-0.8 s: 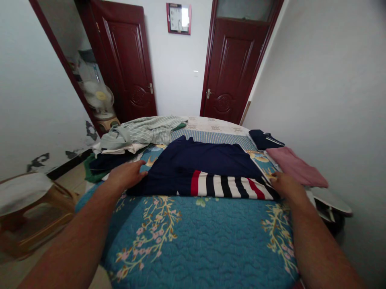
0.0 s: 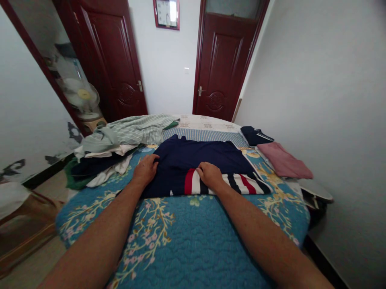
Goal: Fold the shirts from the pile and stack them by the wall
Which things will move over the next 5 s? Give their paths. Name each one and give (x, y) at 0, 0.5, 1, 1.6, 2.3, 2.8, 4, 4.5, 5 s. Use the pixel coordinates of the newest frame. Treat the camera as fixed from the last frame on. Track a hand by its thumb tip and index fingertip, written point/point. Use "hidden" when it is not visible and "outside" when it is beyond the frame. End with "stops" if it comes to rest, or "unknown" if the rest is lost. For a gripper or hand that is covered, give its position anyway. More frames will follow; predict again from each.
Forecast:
left hand: (157, 163)/(159, 159) (184, 176)/(187, 167) (171, 168)/(168, 159) (171, 163)/(165, 162) (187, 160)/(185, 155) (187, 161)/(185, 156) (164, 150)/(163, 152) (167, 144)/(169, 147) (156, 147)/(155, 145)
right hand: (197, 169)/(199, 170) (189, 177)/(188, 172) (209, 166)/(211, 159) (232, 157)/(235, 154) (233, 140)/(233, 141) unknown

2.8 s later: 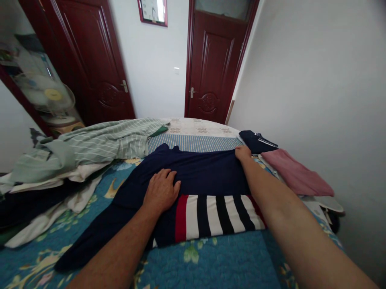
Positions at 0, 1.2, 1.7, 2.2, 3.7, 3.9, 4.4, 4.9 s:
left hand: (179, 181)/(177, 173) (147, 168)/(147, 170) (150, 163)/(154, 165) (137, 165)/(135, 161) (131, 171)/(124, 168) (128, 171)/(124, 167) (135, 160)/(134, 156) (162, 153)/(160, 147)

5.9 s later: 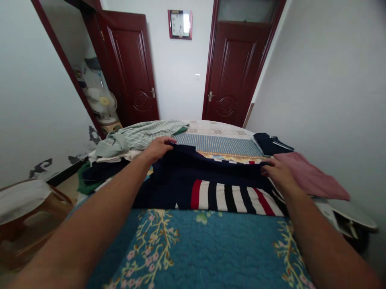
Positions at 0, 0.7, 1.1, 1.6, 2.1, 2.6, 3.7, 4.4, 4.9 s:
left hand: (173, 149)/(178, 144) (165, 179)/(170, 178) (191, 172)/(186, 170) (185, 179)/(185, 180) (168, 164)/(162, 154) (158, 165)/(161, 160) (166, 172)/(164, 167) (150, 184)/(150, 186) (160, 173)/(153, 177)
right hand: (262, 168)/(259, 163) (264, 180)/(260, 176) (263, 183)/(257, 180) (266, 182)/(259, 178) (264, 181)/(258, 178) (272, 184)/(265, 180) (189, 184)/(187, 180) (191, 184)/(190, 186) (191, 186)/(188, 187)

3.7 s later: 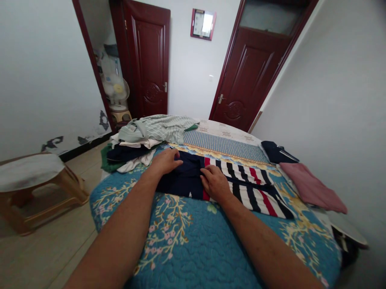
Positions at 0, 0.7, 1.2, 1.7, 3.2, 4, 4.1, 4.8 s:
left hand: (180, 163)/(178, 158) (166, 171)/(165, 173) (175, 163)/(167, 166) unknown
right hand: (202, 177)/(199, 173) (203, 177)/(201, 179) (202, 179)/(199, 179) (206, 179)/(201, 178) (218, 166)/(219, 159) (213, 167)/(213, 160) (208, 170)/(208, 162) (238, 175)/(241, 168)

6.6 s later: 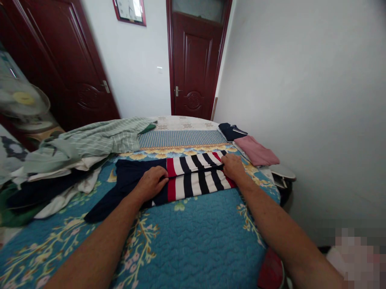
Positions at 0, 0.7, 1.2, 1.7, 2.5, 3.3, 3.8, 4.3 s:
navy shirt with red and white stripes: (176, 177) (176, 177) (174, 177) (175, 178) (175, 177) (175, 177) (176, 176) (164, 179)
left hand: (167, 178)/(168, 179) (163, 170)/(167, 166) (169, 176)/(159, 165) (169, 175)/(156, 165) (156, 174)/(152, 166) (131, 172)/(125, 168) unknown
right hand: (225, 164)/(222, 163) (237, 160)/(235, 161) (192, 166)/(192, 159) (225, 161)/(229, 156) (230, 163)/(234, 164) (231, 161)/(232, 165) (229, 161)/(228, 163) (193, 161)/(194, 159)

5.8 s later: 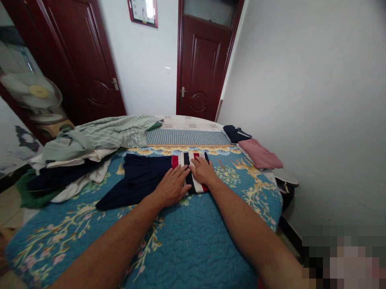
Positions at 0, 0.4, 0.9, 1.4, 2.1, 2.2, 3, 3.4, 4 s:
navy shirt with red and white stripes: (164, 176) (164, 176) (164, 175) (164, 178) (168, 177) (174, 177) (192, 175) (184, 177) (176, 180)
left hand: (191, 187)/(191, 171) (193, 190)/(189, 172) (192, 192)/(188, 174) (129, 163)/(127, 165) (135, 175)/(126, 181) (143, 174)/(133, 181) (155, 172)/(150, 176) (154, 172)/(150, 176) (153, 169)/(153, 171)
right hand: (190, 166)/(191, 160) (197, 160)/(200, 155) (201, 174)/(206, 164) (210, 165)/(211, 167) (207, 163)/(208, 163) (214, 162)/(214, 162) (227, 156)/(227, 158) (206, 155)/(208, 156) (191, 166)/(188, 166)

